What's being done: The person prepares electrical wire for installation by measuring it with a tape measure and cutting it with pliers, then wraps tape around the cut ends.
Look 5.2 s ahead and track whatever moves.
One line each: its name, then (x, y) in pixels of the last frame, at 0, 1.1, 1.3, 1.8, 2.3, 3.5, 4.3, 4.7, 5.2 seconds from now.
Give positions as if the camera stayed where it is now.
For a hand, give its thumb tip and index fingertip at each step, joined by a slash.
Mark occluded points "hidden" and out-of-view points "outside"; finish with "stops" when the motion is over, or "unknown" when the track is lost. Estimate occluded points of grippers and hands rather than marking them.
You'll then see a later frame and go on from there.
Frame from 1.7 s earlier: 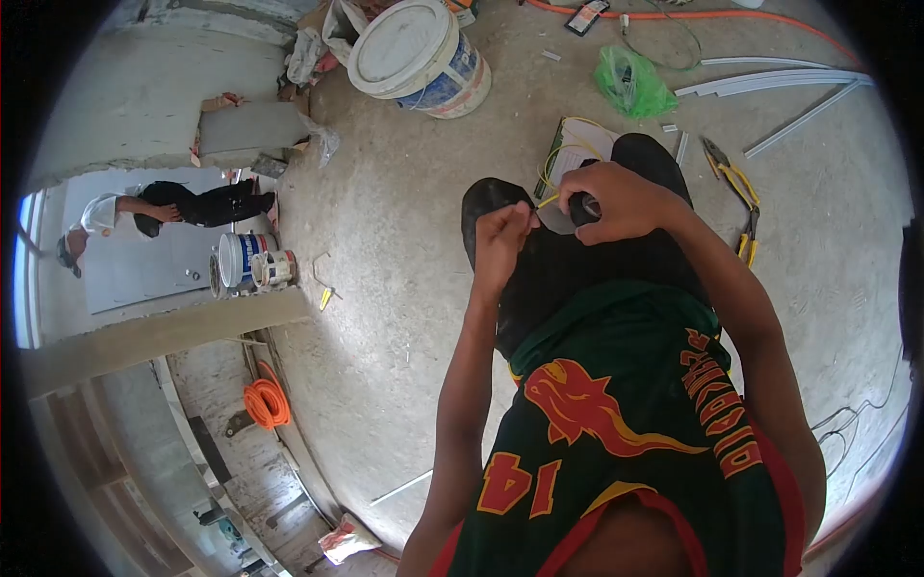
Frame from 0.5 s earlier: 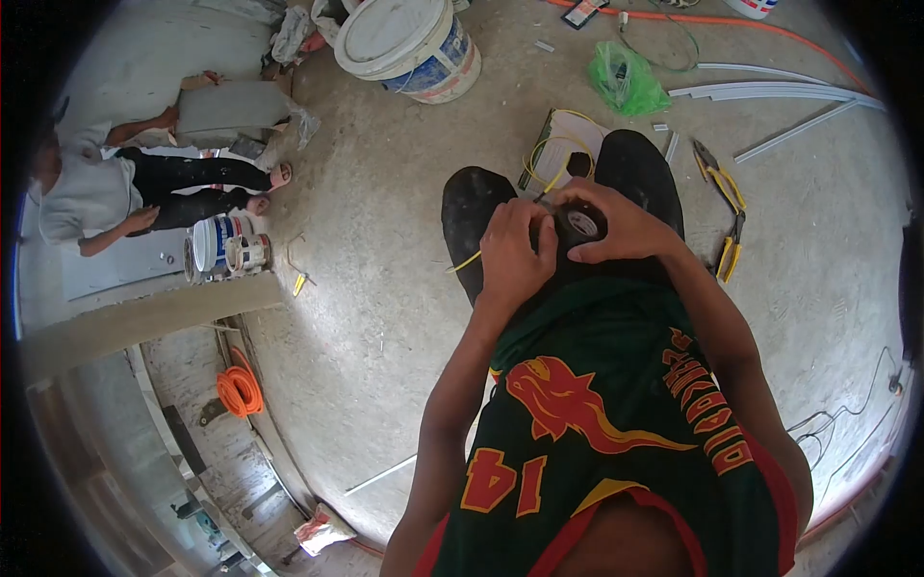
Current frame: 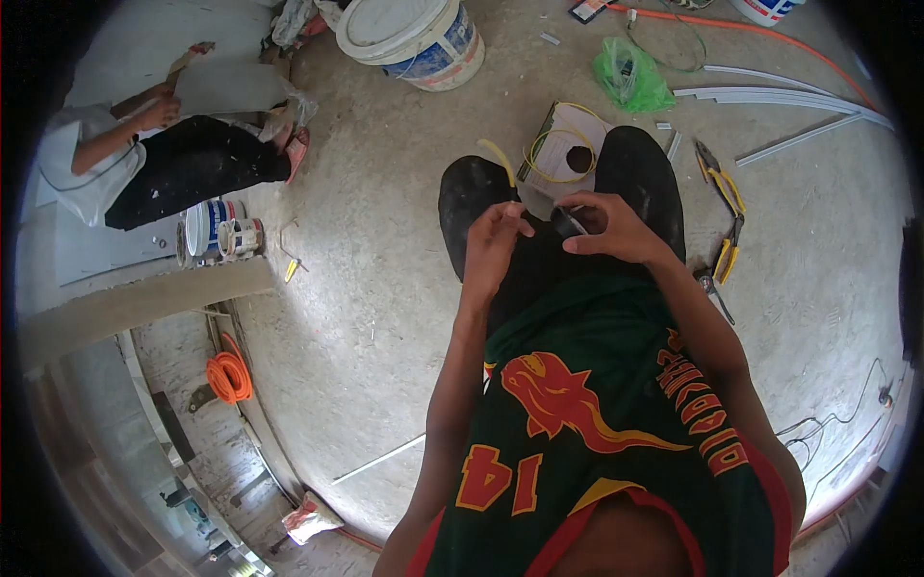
black electrical tape roll: (567, 224) (549, 232) (549, 234) (550, 232) (561, 229) (541, 205) hidden hidden (723, 244)
yellow electrical wire: (510, 173) (537, 198) (540, 198) (545, 201) (571, 185) (547, 155) (614, 138) (626, 159) (565, 161)
left hand: (522, 213)/(523, 210) (528, 233)/(518, 206) (532, 231)/(530, 214) (531, 225)/(532, 212) (540, 227)/(530, 218) (528, 186)/(529, 186) (566, 152)/(571, 163) (586, 186)/(589, 188) (550, 167)/(551, 165)
right hand: (569, 249)/(559, 207) (555, 254)/(542, 216) (557, 255)/(540, 218) (555, 245)/(548, 219) (555, 216)/(553, 193) (535, 208)/(535, 190) (710, 178)/(712, 162) (665, 168)/(670, 139) (578, 166)/(577, 162)

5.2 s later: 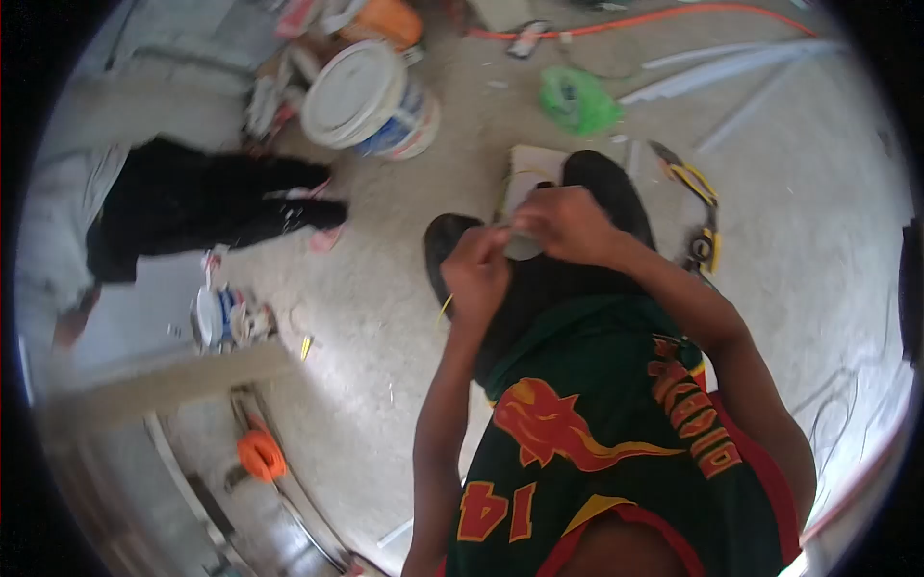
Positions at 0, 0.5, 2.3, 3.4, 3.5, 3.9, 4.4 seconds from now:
yellow electrical wire: (513, 229) (488, 141) hidden hidden hidden hidden hidden
left hand: (501, 238)/(501, 235) (363, 252)/(365, 256) unknown
right hand: (525, 231)/(524, 227) (622, 103)/(622, 105) unknown

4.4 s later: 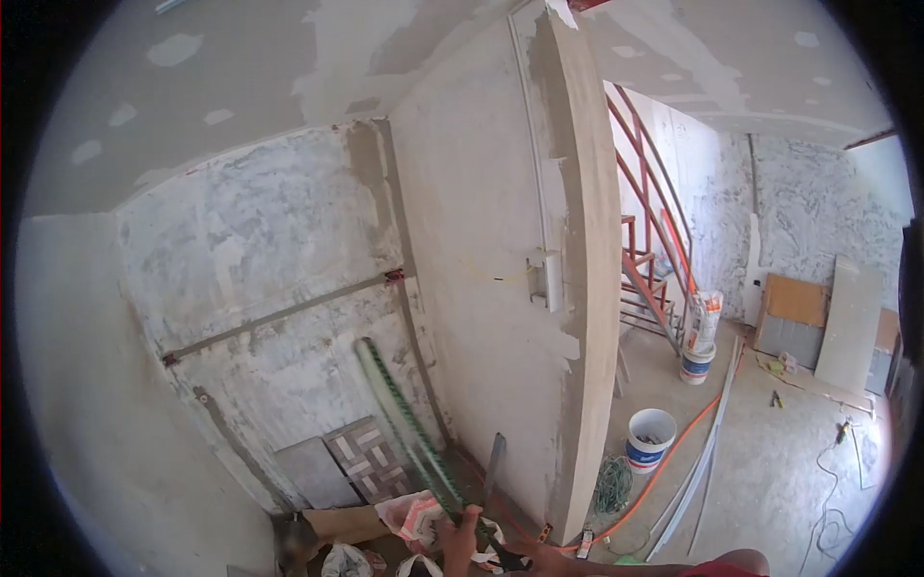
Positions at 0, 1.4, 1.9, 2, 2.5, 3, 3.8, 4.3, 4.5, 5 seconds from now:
black tape measure with green blade: (498, 551) (491, 429) (467, 143) (460, 97) (421, 133) (395, 113) (463, 32) (481, 13) (490, 14) (496, 9)
left hand: (472, 512)/(466, 509) (223, 294)/(220, 291) (152, 100)/(146, 100) (155, 67)/(149, 68) (173, 34)/(156, 39) (150, 22)/(151, 23) (124, 53)/(120, 55) (107, 57)/(114, 52) unknown
right hand: outside/(504, 544) (515, 450)/(532, 427) (525, 313)/(534, 301) (521, 301)/(530, 290) (526, 270)/(529, 260) (505, 257)/(511, 251) (509, 263)/(525, 254) (528, 231)/(541, 232) (537, 225)/(547, 227) (542, 216)/(555, 215)

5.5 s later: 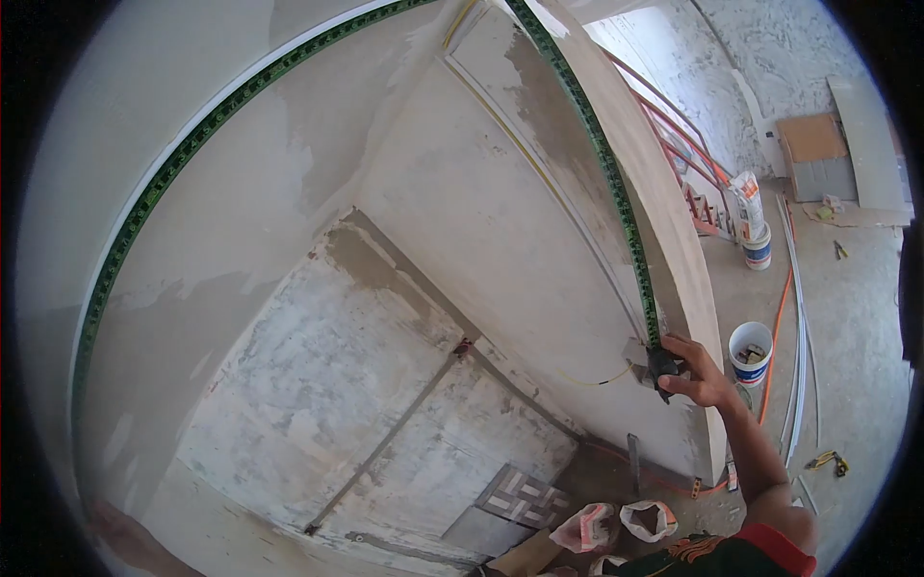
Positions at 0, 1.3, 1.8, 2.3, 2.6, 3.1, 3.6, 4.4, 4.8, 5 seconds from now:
black tape measure with green blade: (664, 368) (654, 367) (660, 366) (664, 363) (664, 365) (602, 455) (542, 547) (641, 370) (647, 365) (653, 362)
right hand: (662, 386)/(659, 344) (658, 381)/(658, 341) (660, 382)/(662, 339) (661, 382)/(658, 341) (659, 381)/(658, 338) (666, 360)/(660, 333) (662, 356)/(654, 344) (653, 370)/(653, 330) stops

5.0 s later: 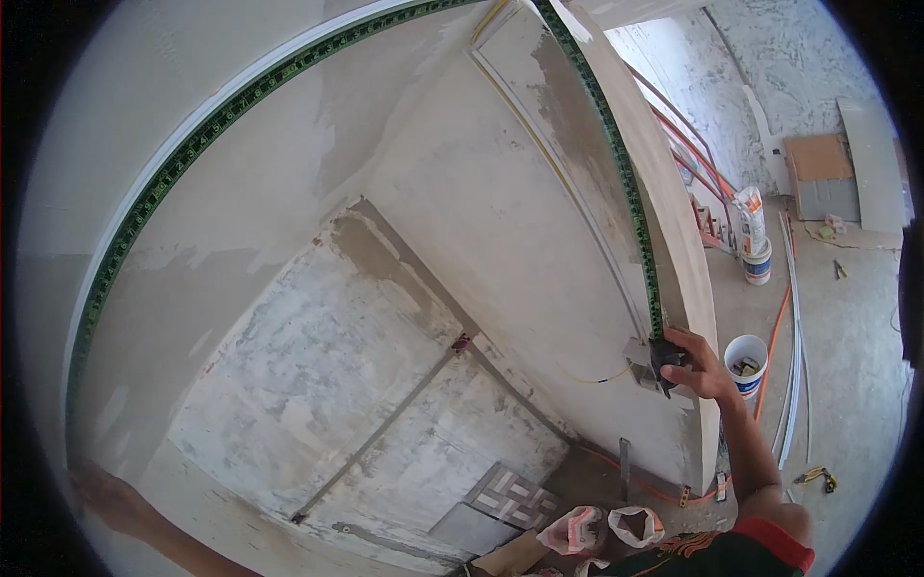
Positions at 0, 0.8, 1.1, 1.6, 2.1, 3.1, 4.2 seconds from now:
black tape measure with green blade: (666, 358) (662, 354) (661, 345) (649, 354) (127, 255) (119, 257) (768, 450)
right hand: (663, 374)/(666, 332) (661, 363)/(663, 323) (661, 342)/(663, 302) (658, 332)/(661, 292) (664, 317)/(659, 282) (670, 321)/(669, 288) (787, 455)/(787, 394)

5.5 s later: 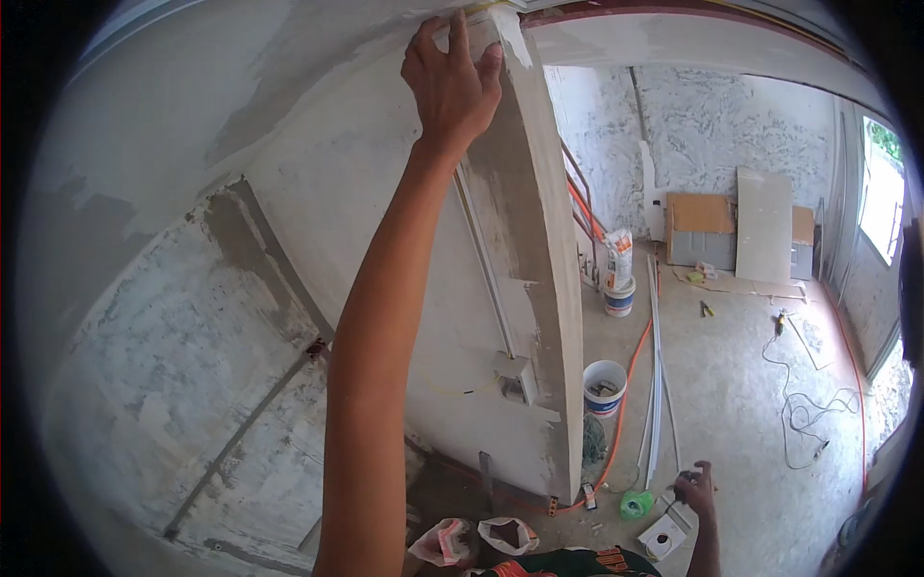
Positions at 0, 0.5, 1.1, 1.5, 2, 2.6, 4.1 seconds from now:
black tape measure with green blade: (689, 483) (669, 525) (659, 509) (651, 515) (644, 509) (642, 522) (648, 499)
left hand: (484, 48)/(458, 18) (512, 53)/(471, 17) (479, 36)/(470, 13) (467, 33)/(473, 21) (466, 30)/(465, 16) (471, 28)/(473, 9) (474, 65)/(448, 64)
right hand: (682, 481)/(697, 465) (662, 523)/(679, 511) (648, 510)/(664, 499) (646, 513)/(649, 514) (635, 513)/(649, 496) (636, 522)/(645, 511) (645, 499)/(651, 494)

